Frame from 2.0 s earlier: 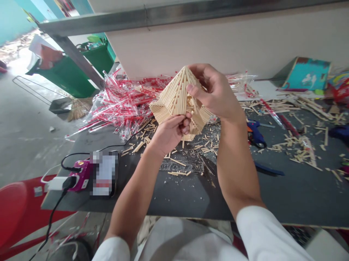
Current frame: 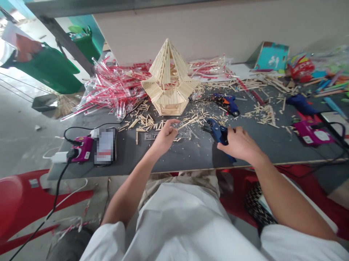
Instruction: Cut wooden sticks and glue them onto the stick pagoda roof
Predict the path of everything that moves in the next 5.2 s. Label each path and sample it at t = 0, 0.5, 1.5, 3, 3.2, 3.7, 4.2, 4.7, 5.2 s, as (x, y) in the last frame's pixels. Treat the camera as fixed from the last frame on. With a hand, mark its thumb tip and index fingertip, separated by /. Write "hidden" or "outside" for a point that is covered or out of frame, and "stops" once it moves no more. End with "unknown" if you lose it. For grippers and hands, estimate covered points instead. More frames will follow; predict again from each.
blue-handled cutters: (220, 136) (207, 137) (188, 140) (182, 137) (183, 140) (187, 150) (191, 149) (209, 137) (210, 139)
long wooden stick: (184, 125) (182, 124) (179, 122) (175, 128) (175, 134) (179, 140) (172, 140) hidden hidden
left hand: (178, 131)/(180, 123) (178, 128)/(177, 114) (176, 127)/(174, 107) (171, 130)/(163, 111) (171, 135)/(163, 118) (174, 144)/(165, 128) (168, 142)/(165, 131) (160, 114)/(167, 108) (152, 75)/(155, 80)
right hand: (218, 142)/(229, 131) (213, 143)/(213, 150) (192, 146)/(189, 146) (184, 143)/(189, 153) (185, 143)/(191, 156) (189, 152)/(200, 167) (196, 152)/(209, 165) (205, 141)/(219, 129) (203, 104)/(204, 105)

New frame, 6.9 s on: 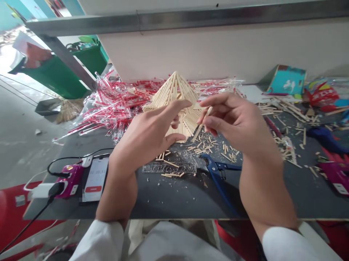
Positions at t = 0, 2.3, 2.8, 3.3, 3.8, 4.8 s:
long wooden stick: hidden (199, 208) (209, 215) hidden hidden hidden
short cut wooden stick: (202, 124) hidden hidden (233, 197) (190, 133) (146, 109)
left hand: (185, 134)/(189, 106) (242, 242)/(240, 231) outside (192, 182)/(199, 136) (190, 152)/(193, 110) (154, 131)/(142, 86)

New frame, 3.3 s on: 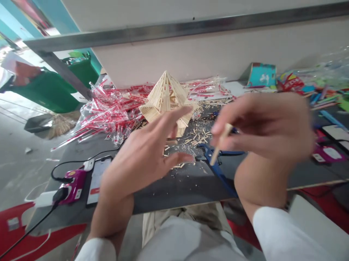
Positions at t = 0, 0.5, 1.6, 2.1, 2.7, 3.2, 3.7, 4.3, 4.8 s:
blue hot glue gun: (227, 121) (227, 121) (227, 121) (228, 121) (252, 74) (216, 64) (204, 79) stops
short cut wooden stick: (220, 144) (185, 115) (146, 100) (151, 98) (152, 99) (144, 101) stops
left hand: (191, 152)/(191, 112) (187, 133)/(184, 96) (154, 118)/(140, 80) (159, 116)/(146, 81) (158, 114)/(150, 84) (150, 116)/(142, 86) stops
right hand: (209, 139)/(213, 124) (181, 111)/(187, 108) (258, 82)/(252, 90) (222, 123)/(240, 120) (238, 93)/(257, 85) (210, 81)/(214, 68) (204, 91)/(205, 84) (205, 92)/(203, 81) (205, 91)/(203, 77)

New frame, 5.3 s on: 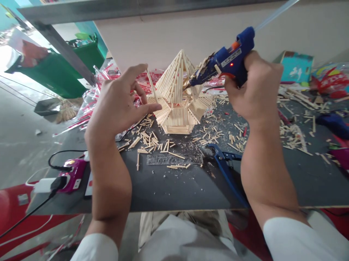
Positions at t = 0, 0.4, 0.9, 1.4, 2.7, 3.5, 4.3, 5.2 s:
blue hot glue gun: (229, 62) (231, 59) (236, 54) (242, 43) (257, 125) stops
short cut wooden stick: (152, 86) (152, 86) (155, 88) (159, 90) (186, 92) (166, 106) (186, 82) (184, 86)
left hand: (157, 106)/(149, 69) (159, 107)/(149, 70) (160, 108)/(152, 73) (163, 109)/(158, 73) (187, 113)/(185, 68) (169, 101)/(167, 106) (166, 94)/(165, 79) (171, 97)/(169, 82)
right hand: (227, 80)/(226, 68) (227, 78)/(229, 68) (228, 76)/(231, 61) (225, 69)/(235, 53) (180, 100)/(188, 93) (170, 120)/(163, 90) (179, 106)/(184, 65) (181, 105)/(181, 71)

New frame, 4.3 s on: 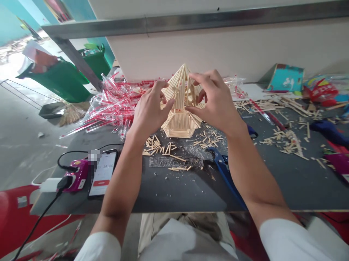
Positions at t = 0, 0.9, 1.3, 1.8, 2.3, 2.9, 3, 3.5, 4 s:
left hand: (170, 101)/(170, 88) (174, 103)/(173, 90) (175, 103)/(177, 84) (173, 104)/(177, 82) (175, 105)/(177, 82) (176, 105)/(177, 83) stops
right hand: (182, 111)/(187, 77) (183, 110)/(184, 82) (183, 109)/(185, 82) (184, 108)/(184, 83) (186, 105)/(185, 79) (188, 105)/(185, 76) (188, 106)/(184, 76) (187, 106)/(181, 100) (184, 108)/(183, 87)

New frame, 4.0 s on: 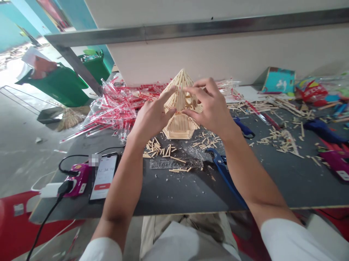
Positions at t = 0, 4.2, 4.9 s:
blue hot glue gun: (243, 128) (235, 125) (233, 125)
left hand: (173, 110)/(175, 87) (222, 221)/(230, 225) (183, 103)/(189, 111)
right hand: (183, 111)/(182, 91) (236, 129)/(246, 123) (231, 128)/(241, 123)

